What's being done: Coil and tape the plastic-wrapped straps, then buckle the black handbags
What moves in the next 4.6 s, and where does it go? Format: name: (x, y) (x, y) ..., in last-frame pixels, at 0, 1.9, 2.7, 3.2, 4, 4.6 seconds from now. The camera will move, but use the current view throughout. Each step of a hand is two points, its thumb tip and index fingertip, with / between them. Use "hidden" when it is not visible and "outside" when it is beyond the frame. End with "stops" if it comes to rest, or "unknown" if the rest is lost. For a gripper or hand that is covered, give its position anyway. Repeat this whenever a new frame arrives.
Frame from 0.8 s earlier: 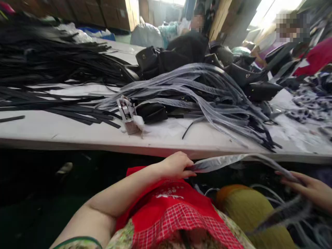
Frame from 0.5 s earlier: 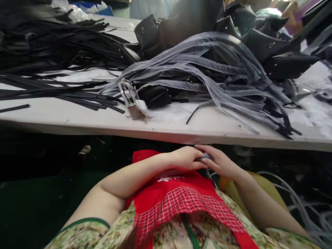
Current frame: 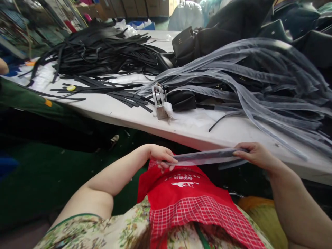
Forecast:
plastic-wrapped black strap: (207, 157) (217, 145) (206, 145) (199, 136) (197, 146) (206, 156)
left hand: (178, 163)/(170, 171) (219, 148)/(213, 153) (206, 133)/(209, 155) (207, 145)/(200, 144) (195, 128)/(203, 144) (199, 139)/(201, 139)

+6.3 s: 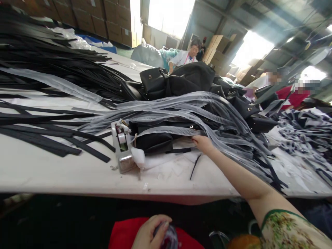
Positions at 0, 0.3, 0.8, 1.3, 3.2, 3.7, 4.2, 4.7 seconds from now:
plastic-wrapped black strap: (169, 238) outside outside outside outside outside outside outside
white paper strip: hidden (193, 195) outside outside outside outside outside outside
left hand: (167, 223)/(171, 222) (170, 232)/(176, 231) (179, 241)/(184, 239) (181, 245)/(187, 242) unknown
right hand: (193, 140)/(191, 141) (199, 194)/(196, 180) outside outside outside outside (148, 157)/(144, 154) (122, 153)/(126, 155)

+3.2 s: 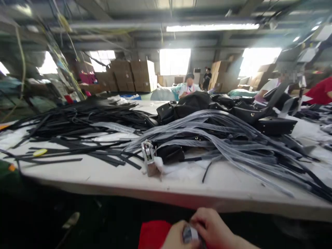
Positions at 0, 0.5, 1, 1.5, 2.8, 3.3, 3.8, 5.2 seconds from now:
plastic-wrapped black strap: (191, 237) (185, 228) (165, 219) (160, 225) (157, 202) (167, 202) (171, 200) hidden
white paper strip: (194, 233) (190, 217) (166, 212) (161, 217) (158, 199) (168, 199) (175, 203) hidden
right hand: (194, 223)/(192, 227) (200, 226)/(187, 212) (163, 156)/(161, 155) (149, 157)/(151, 159) (160, 206)/(165, 212) (164, 202)/(169, 206) (180, 206)/(170, 200) (203, 148)/(202, 146)

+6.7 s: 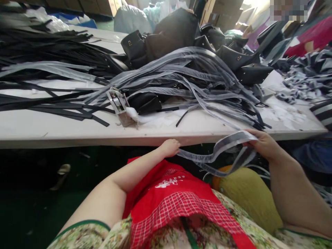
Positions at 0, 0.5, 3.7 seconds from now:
plastic-wrapped black strap: (226, 144) (172, 160) (186, 137)
left hand: (179, 151)/(179, 146) (171, 163)/(169, 162) (178, 121)/(195, 138)
right hand: (243, 136)/(242, 139) (177, 164)/(172, 153) (181, 150)/(177, 153)

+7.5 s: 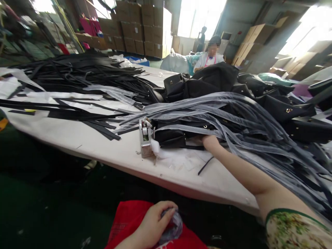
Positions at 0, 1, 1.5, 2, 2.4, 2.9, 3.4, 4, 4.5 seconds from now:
plastic-wrapped black strap: (172, 224) (178, 238) (178, 240) (178, 238) (175, 237) (175, 234) (179, 245) (176, 246) (168, 246)
white paper strip: hidden hidden hidden hidden (188, 230) (177, 234) (178, 217) (180, 220) (174, 230)
brown cardboard strip: hidden (199, 173) (196, 175) (198, 176) (200, 184) stops
left hand: (175, 210)/(177, 210) (179, 216)/(184, 220) (179, 219)/(184, 220) (179, 218)/(183, 220) (174, 212)/(181, 215) (176, 215)/(183, 217) (182, 230)/(185, 228) (180, 226)/(179, 232) (179, 243)/(178, 231)
right hand: (207, 143)/(206, 144) (208, 180)/(207, 180) (202, 182)/(201, 180) (206, 178)/(203, 175) (199, 240)/(207, 248) (183, 242)/(187, 248) (180, 224)/(186, 230) (183, 219)/(182, 230) (181, 235)/(168, 225)

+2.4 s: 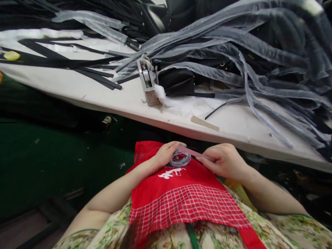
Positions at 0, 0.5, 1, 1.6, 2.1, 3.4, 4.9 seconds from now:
plastic-wrapped black strap: (180, 157) (181, 155) (183, 160) (181, 160) (175, 161) (142, 133) hidden
white paper strip: (191, 152) (182, 155) (183, 145) (185, 147) (179, 153) (143, 132) hidden
left hand: (180, 143)/(185, 146) (182, 144)/(187, 147) (186, 152)/(188, 152) (185, 150)/(183, 154) (184, 159)/(183, 154) (145, 134)/(146, 128) unknown
right hand: (200, 157)/(206, 162) (186, 159)/(189, 162) (185, 149)/(189, 153) (188, 145)/(186, 153) (185, 156)/(175, 150) (139, 102)/(146, 106) unknown

